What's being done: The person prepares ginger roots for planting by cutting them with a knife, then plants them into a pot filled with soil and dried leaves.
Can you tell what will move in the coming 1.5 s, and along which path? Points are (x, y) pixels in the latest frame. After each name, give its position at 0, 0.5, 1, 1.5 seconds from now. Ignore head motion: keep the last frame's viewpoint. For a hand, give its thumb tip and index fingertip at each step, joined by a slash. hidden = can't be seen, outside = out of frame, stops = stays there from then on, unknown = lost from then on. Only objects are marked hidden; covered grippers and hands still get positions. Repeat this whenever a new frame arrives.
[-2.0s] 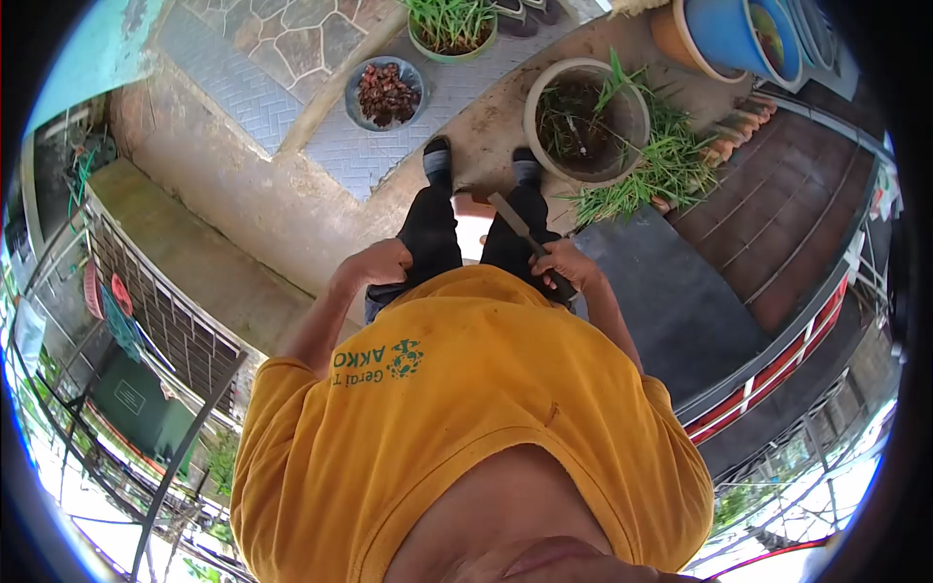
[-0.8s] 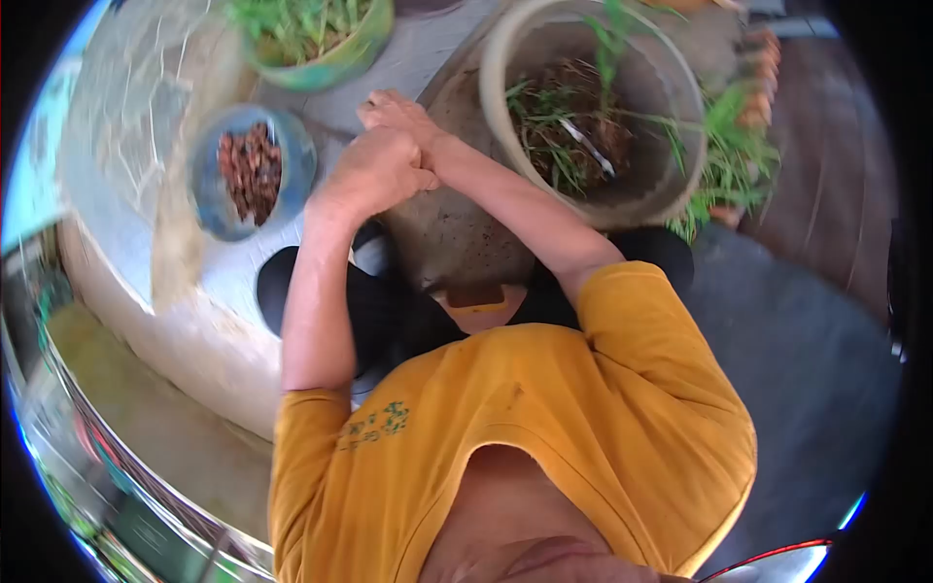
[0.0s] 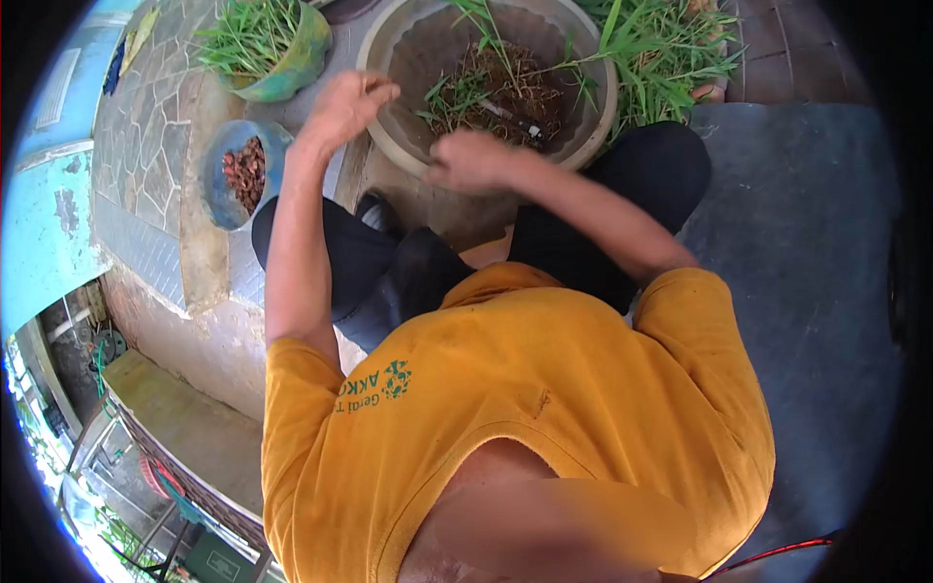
large gray plastic pot: (488, 85) (496, 101) (497, 102) (505, 111)
small knife with black and white handle: (510, 120) (478, 89) (455, 69) (446, 73)
left hand: (395, 91)/(387, 88) (384, 55)/(371, 60) (331, 77)/(315, 90) (361, 69)/(347, 70)
right hand: (431, 177)/(448, 164) (499, 123)/(500, 119) (458, 87)/(469, 86) (449, 93)/(453, 96)

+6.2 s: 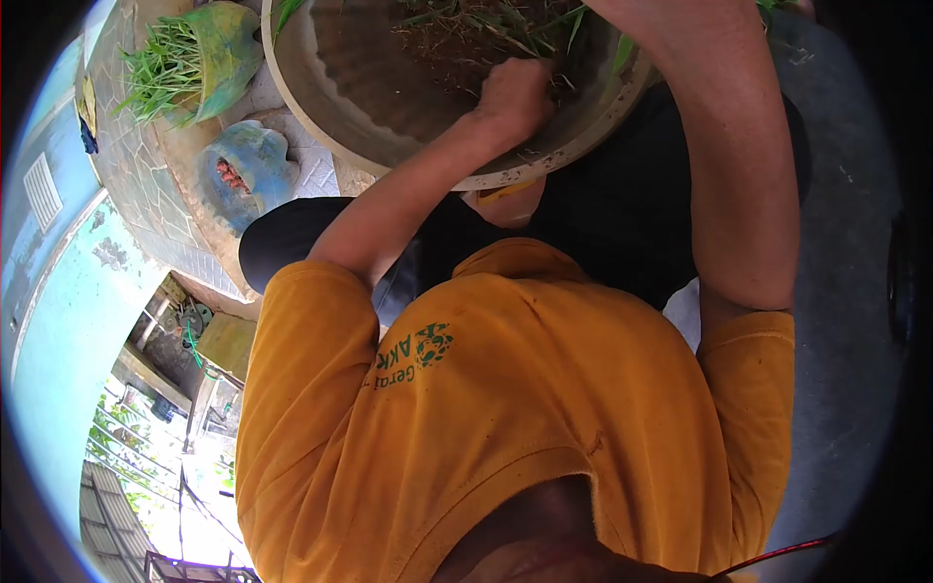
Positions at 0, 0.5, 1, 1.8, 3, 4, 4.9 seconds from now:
small knife with black and white handle: hidden hidden hidden outside (257, 103) outside outside
small ginger piece: hidden (453, 57) (429, 61) (303, 55) hidden hidden hidden
ginger root with two leafy stalks: hidden hidden hidden outside outside outside (290, 35)
left hand: (542, 91)/(543, 75) (445, 39)/(460, 29) (415, 62)/(418, 21) (310, 102)/(260, 58) (235, 184)/(227, 166) (452, 8)/(455, 2) (261, 14)/outside

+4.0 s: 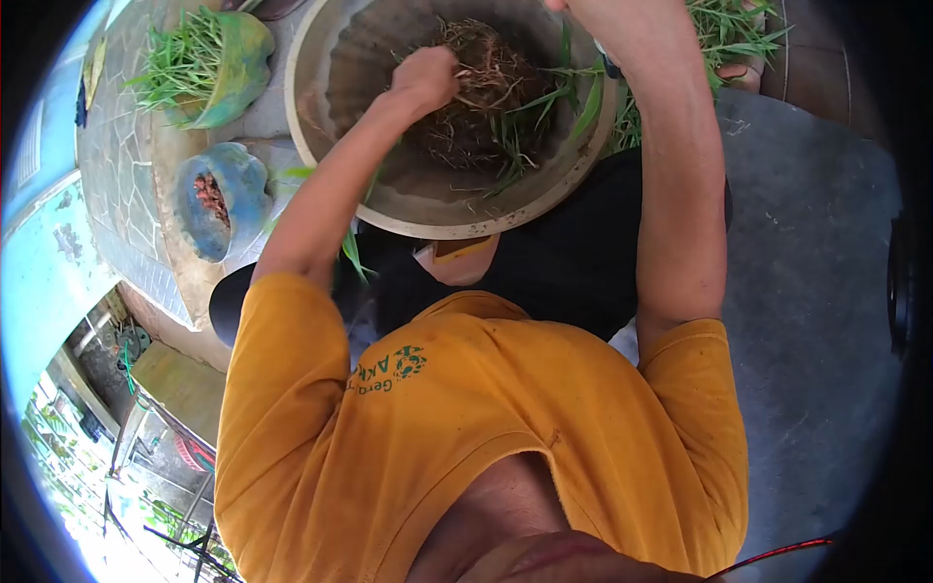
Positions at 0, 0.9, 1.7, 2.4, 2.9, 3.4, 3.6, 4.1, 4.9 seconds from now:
small knife with black and white handle: (608, 61) (399, 18) (313, 65) (363, 67) (329, 74) (319, 80) (338, 68) (348, 17) (313, 82)
ginger root with two leafy stalks: (474, 73) (354, 66) (296, 47) (346, 83) (334, 72) (329, 94) (344, 89) (327, 62) (302, 77)
left hand: (449, 78)/(452, 73) (338, 39)/(366, 32) (273, 57)/(276, 39) (333, 83)/(334, 70) (314, 92)/(313, 63) (318, 101)/(297, 109) (321, 98)/(312, 95) (282, 97)/(275, 75) (269, 94)/(264, 36)
right hand: outside (384, 75)/(377, 56) (346, 88)/(343, 46) (362, 70)/(358, 57) (360, 107)/(385, 66) (354, 108)/(343, 52) (368, 93)/(364, 50) (377, 49)/(384, 39) (338, 85)/(319, 84)

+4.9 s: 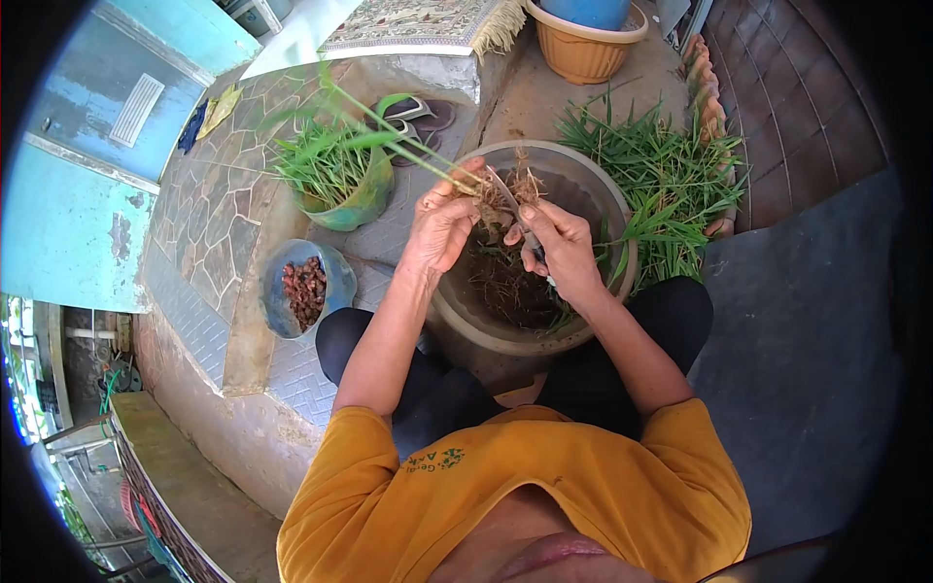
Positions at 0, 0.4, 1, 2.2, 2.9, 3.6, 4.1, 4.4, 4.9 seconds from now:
small knife with black and white handle: (512, 204) (507, 211) (490, 220) (495, 218) (490, 227) (494, 223) (498, 221) (485, 202) (488, 214)
ginger root with two leafy stalks: (496, 201) (490, 204) (489, 205) (495, 205) (491, 213) (491, 217) (489, 217) (496, 226) (491, 227)
left hand: (476, 202)/(482, 169) (471, 197)/(480, 176) (472, 203)/(480, 183) (470, 210)/(479, 189) (471, 224)/(476, 205) (466, 214)/(471, 196) (465, 220)/(473, 202) (481, 226)/(489, 206) (476, 222)/(483, 206)
right hand: (529, 208)/(510, 207) (519, 219)/(509, 199) (511, 230)/(505, 197) (525, 235)/(506, 203) (521, 236)/(502, 207) (516, 232)/(503, 197) stops

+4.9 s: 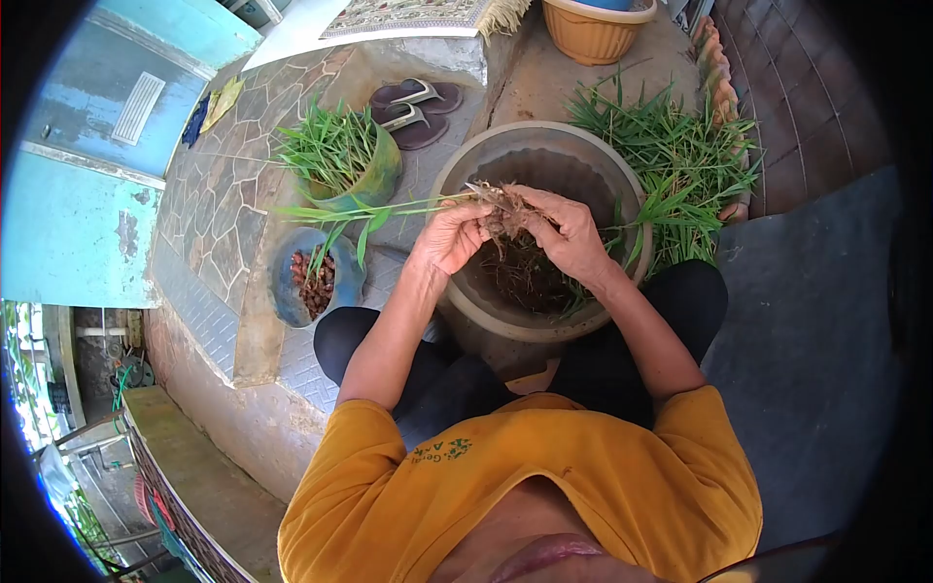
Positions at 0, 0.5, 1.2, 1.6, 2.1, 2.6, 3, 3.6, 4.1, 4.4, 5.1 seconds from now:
small knife with black and white handle: (499, 197) (514, 197) (499, 220) (497, 203) (501, 205) (500, 196) (535, 175) (566, 178) (508, 196) (497, 231) (488, 198)
ginger root with two leafy stalks: (501, 210) (508, 210) (506, 225) (504, 214) (502, 208) (493, 209) (505, 211) (512, 203) (494, 214) (492, 237) (511, 236)
left hand: (486, 205)/(493, 188) (493, 212)/(497, 191) (497, 224)/(499, 205) (495, 207)/(500, 194) (487, 200)/(491, 188) (485, 198)/(492, 187) (501, 202)/(502, 187) (504, 211)/(506, 183) (500, 213)/(502, 201) (494, 236)/(502, 207) (504, 237)/(508, 199)
right hand: (525, 214)/(513, 187) (541, 209)/(542, 174) (521, 229)/(508, 205) (522, 213)/(514, 199) (526, 215)/(516, 187) (524, 209)/(512, 186) (544, 187)/(541, 179) (541, 198)/(532, 200) (531, 204)/(524, 182) (521, 238)/(502, 207) (524, 218)/(529, 211)

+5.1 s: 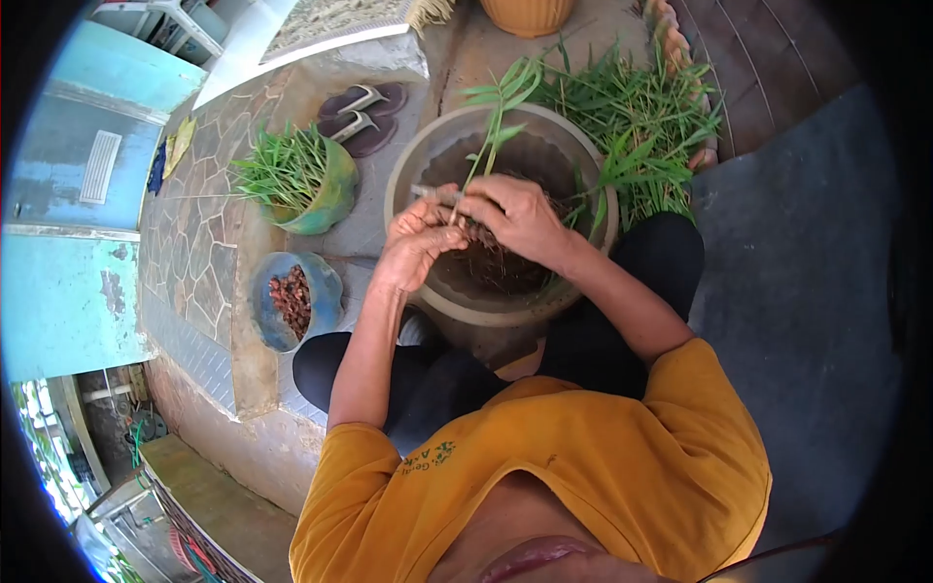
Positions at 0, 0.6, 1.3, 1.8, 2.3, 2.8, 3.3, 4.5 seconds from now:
small knife with black and white handle: (430, 192) (605, 89) (587, 123) hidden hidden hidden (504, 160) (461, 176)
ginger root with two leafy stalks: (462, 226) (226, 279) hidden hidden hidden hidden hidden hidden
ginger plant with long leafy stem: (580, 195) (580, 195) (580, 195) (580, 195) (580, 195) (563, 202) (486, 186) (446, 190)
clump of dried roots and leaves: (501, 259) (501, 259) (501, 259) (511, 221) (493, 209) (499, 236) stops
left hand: (456, 228)/(454, 188) (222, 295)/(220, 289) (281, 202)/(284, 207) (525, 227)/(516, 192) (461, 204)/(473, 188) (547, 212)/(548, 205) (438, 149)/(448, 151) (437, 178)/(443, 174)
right hand: (470, 206)/(475, 197) (579, 104)/(618, 82) (548, 110)/(570, 101) (589, 101)/(599, 125) (609, 95)/(613, 123) (612, 99)/(624, 130) (509, 202)/(501, 179) (482, 192)/(477, 165)

